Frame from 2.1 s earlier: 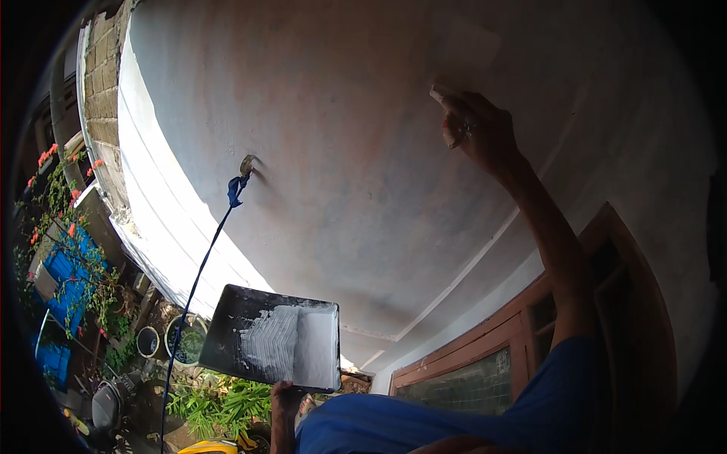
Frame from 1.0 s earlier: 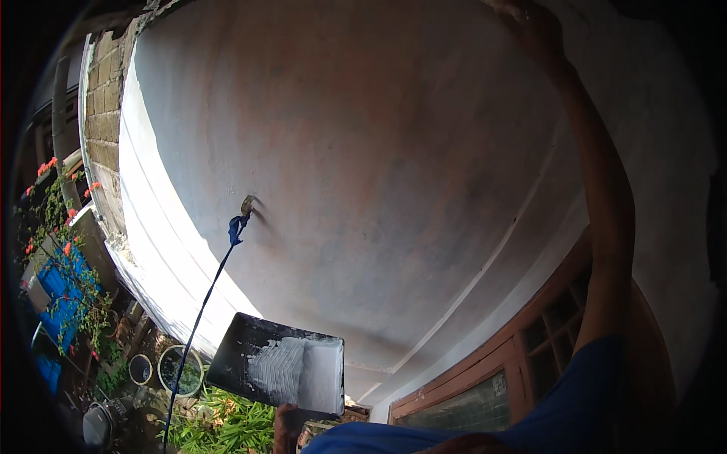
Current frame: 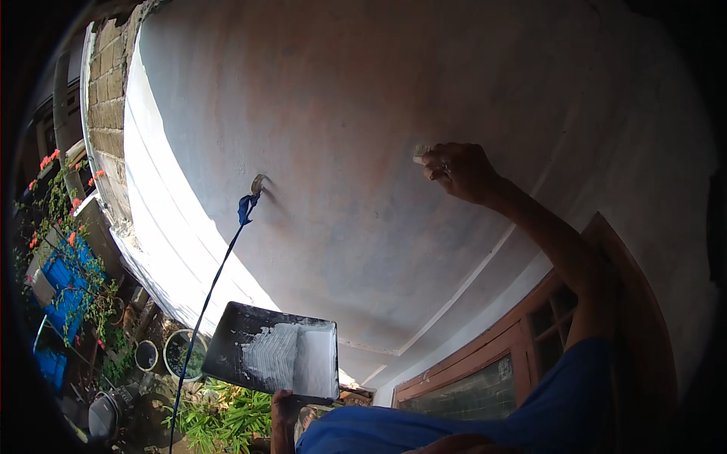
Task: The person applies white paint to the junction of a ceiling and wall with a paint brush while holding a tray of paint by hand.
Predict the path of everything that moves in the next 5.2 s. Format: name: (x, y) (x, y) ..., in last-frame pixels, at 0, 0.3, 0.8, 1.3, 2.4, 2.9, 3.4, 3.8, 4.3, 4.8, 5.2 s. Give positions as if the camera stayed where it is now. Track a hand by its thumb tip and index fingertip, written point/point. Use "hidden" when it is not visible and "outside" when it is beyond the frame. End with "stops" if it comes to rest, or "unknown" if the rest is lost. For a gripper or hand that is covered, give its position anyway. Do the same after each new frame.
wooden-handled paint brush: (429, 159) (487, 17) (471, 186) (484, 147) (528, 12) (418, 240) (459, 191) (379, 307) (335, 333) (326, 351) (324, 363)
right hand: (441, 162)/(429, 145) (501, 17)/(498, 10) (477, 175)/(476, 165) (492, 147)/(488, 133) (516, 14)/(514, 2) (421, 244)/(418, 236) (459, 199)/(457, 185) (374, 306)/(377, 300) (330, 332)/(336, 329) (320, 350)/(325, 346) (319, 360)/(324, 357)

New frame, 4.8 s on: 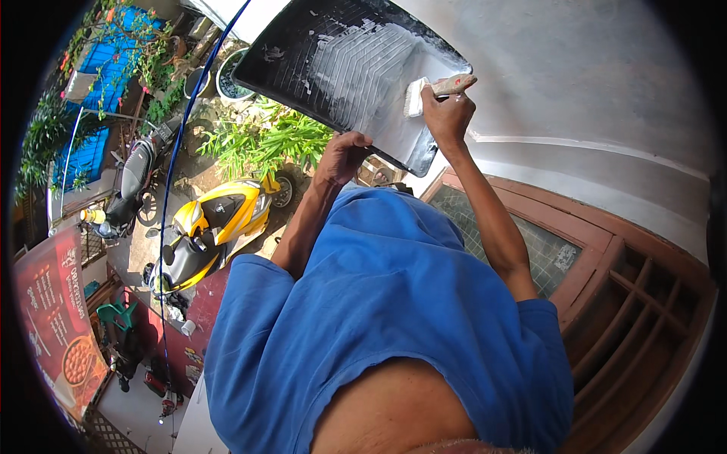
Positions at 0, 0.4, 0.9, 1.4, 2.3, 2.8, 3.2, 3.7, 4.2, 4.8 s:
black paint tray: (358, 77) (354, 75) (355, 74) (348, 77) (350, 75) (351, 72) (359, 71) (352, 75) (347, 73) (343, 87)
wooden-handled paint brush: (435, 91) (425, 106) (489, 88) (610, 15) (608, 43) hidden (627, 41) (560, 41) hidden hidden
left hand: (362, 139)/(364, 140) (365, 136)/(367, 137) (354, 139)/(359, 140) (347, 139)/(360, 134) (350, 137)/(366, 127) (350, 134)/(359, 133) (353, 131)/(360, 129) (349, 137)/(364, 131) (347, 134)/(354, 131) (358, 133)/(360, 134)
right hand: (429, 87)/(437, 85) (421, 99)/(428, 98) (503, 81)/(501, 76) (601, 27)/(605, 10) (613, 54)/(613, 35) unknown

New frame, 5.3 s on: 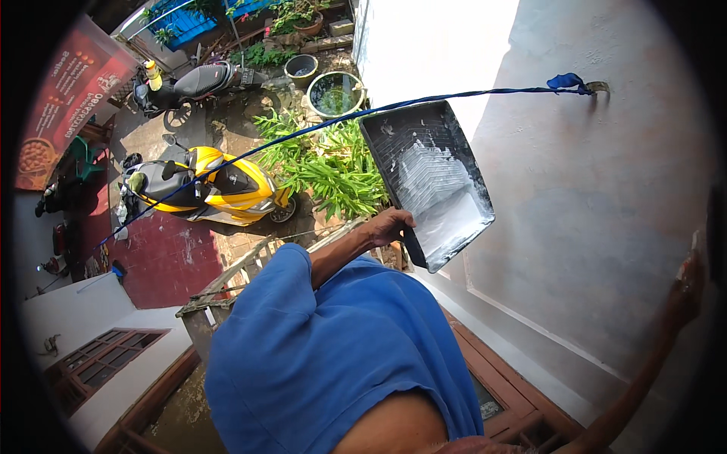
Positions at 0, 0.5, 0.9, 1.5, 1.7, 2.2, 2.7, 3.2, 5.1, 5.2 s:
black paint tray: (429, 184) (430, 174) (428, 172) (425, 173) (428, 177) (425, 175) (420, 173) (421, 176) (390, 182) (389, 185)
wooden-handled paint brush: (693, 252) hidden (698, 243) hidden (602, 280) (688, 347) (522, 271) (532, 253) (508, 222) (507, 219)
left hand: (412, 220)/(410, 222) (391, 213)/(397, 216) (394, 210)/(394, 214) (390, 210)/(399, 212) (390, 209)/(394, 212) (387, 209)/(404, 212) (382, 205)/(396, 206) (389, 212)/(401, 214) (382, 218)/(382, 221) (383, 217)/(383, 220)

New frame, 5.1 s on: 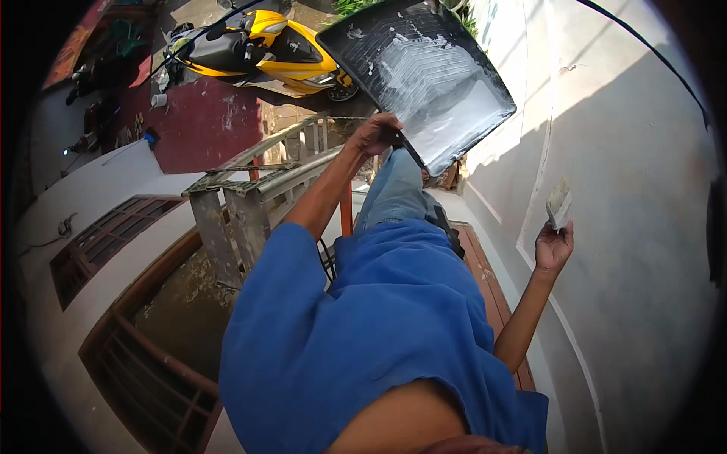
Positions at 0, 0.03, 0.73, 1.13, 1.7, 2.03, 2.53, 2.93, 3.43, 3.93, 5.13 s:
wooden-handled paint brush: (559, 209) (559, 204) (551, 197) (553, 160) (490, 155) (479, 158) (473, 154) (471, 162) (481, 161) (464, 161) (494, 150)
left hand: (392, 122)/(391, 126) (394, 122)/(392, 126) (386, 128)/(383, 129) (382, 128)/(381, 132) (383, 137)/(385, 139) (388, 140)/(386, 145) (391, 141)/(394, 145) (393, 141)/(396, 143) (393, 145)/(395, 134) (394, 147)/(396, 132) (379, 140)/(382, 143)
right hand: (572, 224)/(567, 215) (573, 220)/(568, 212) (570, 206)/(565, 194) (560, 159)/(564, 153) (489, 145)/(497, 144) (480, 149)/(485, 153) (474, 146)/(479, 149) (484, 159)/(489, 159) (485, 155)/(489, 153) (471, 155)/(475, 153) (496, 148)/(500, 142)

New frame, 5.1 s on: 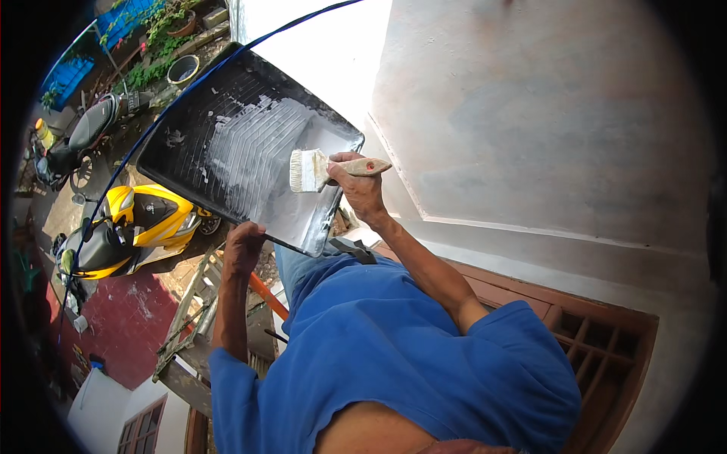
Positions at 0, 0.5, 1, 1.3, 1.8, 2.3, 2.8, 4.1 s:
black paint tray: (252, 153) (249, 151) (241, 156) (242, 156) (238, 162) stops
wooden-handled paint brush: (332, 169) (451, 124) (492, 65) (457, 86) (512, 62) (509, 64) (449, 110) (470, 112)
left hand: (252, 229)/(256, 229) (245, 227)/(251, 227) (236, 225)/(240, 229) (238, 227)/(239, 230) (232, 229)/(235, 231) stops
right hand: (332, 167)/(332, 160) (459, 123)/(459, 116) (490, 63)/(493, 57) (458, 86)/(459, 79) (503, 70)/(503, 60) (507, 64)/(508, 59) (451, 111)/(453, 110) (460, 116)/(463, 111)

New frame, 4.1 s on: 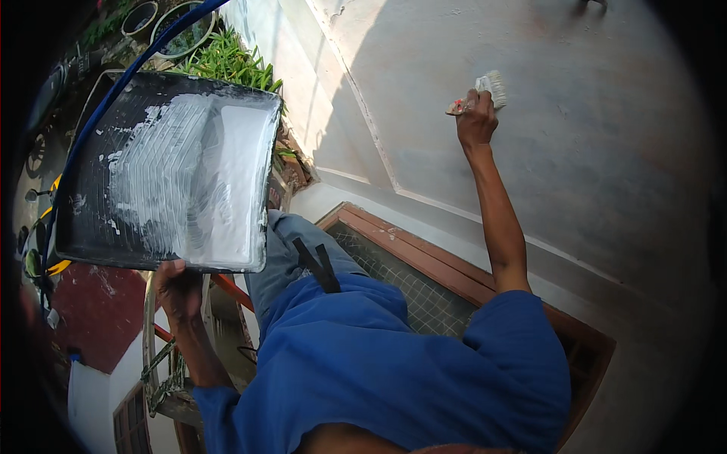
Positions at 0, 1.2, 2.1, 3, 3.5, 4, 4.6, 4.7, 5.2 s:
black paint tray: (170, 173) (166, 180) (170, 168) (184, 177) (191, 170) (174, 156) (265, 60) (272, 62) (265, 84)
wooden-handled paint brush: (479, 96) (414, 163) hidden hidden hidden hidden hidden hidden hidden
left hand: (169, 263)/(175, 263) (161, 254)/(168, 243) (151, 242)/(165, 212) (160, 254)/(172, 209) (159, 255)/(170, 214) (144, 261)/(152, 230) (211, 107)/(219, 88) (218, 107)/(229, 90) (225, 127)/(232, 108)
right hand: (466, 99)/(471, 94) (416, 157)/(417, 156) (340, 253)/(341, 250) (324, 253)/(323, 250) (316, 243)/(315, 241) (304, 212)/(304, 212) (301, 254)/(299, 256) (297, 265)/(295, 266) (279, 295)/(275, 296)

